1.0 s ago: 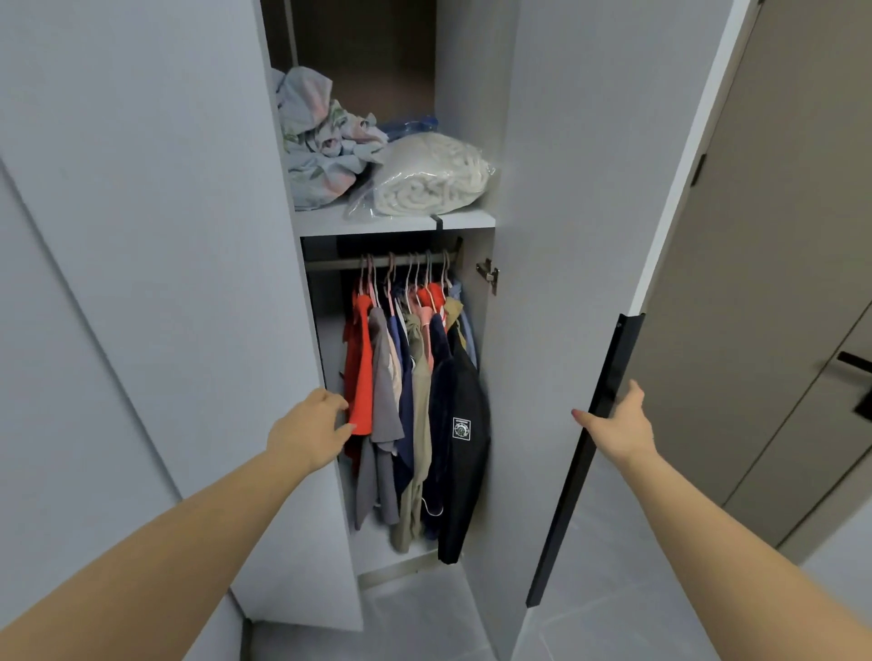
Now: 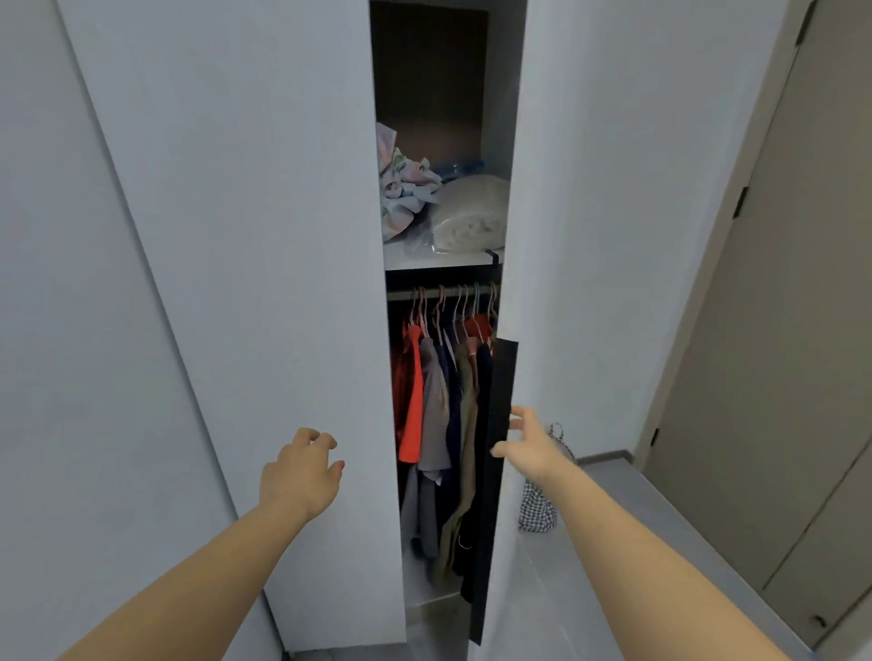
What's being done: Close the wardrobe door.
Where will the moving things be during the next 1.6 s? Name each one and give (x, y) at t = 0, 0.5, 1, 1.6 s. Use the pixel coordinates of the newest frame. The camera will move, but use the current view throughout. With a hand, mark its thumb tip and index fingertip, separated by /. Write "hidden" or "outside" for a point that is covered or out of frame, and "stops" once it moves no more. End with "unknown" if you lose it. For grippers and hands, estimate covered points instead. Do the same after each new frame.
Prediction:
white wardrobe door with black handle: (525, 320) (483, 273) (474, 246) (478, 228)
plain white wardrobe door: (272, 307) (279, 286) (270, 257) (267, 234)
left hand: (338, 453)/(331, 437) (337, 417)/(330, 403) (364, 375)/(356, 363) (362, 315)/(356, 301)
right hand: (497, 450)/(505, 413) (388, 414)/(429, 361) (384, 386)/(408, 345) (414, 307)/(413, 304)

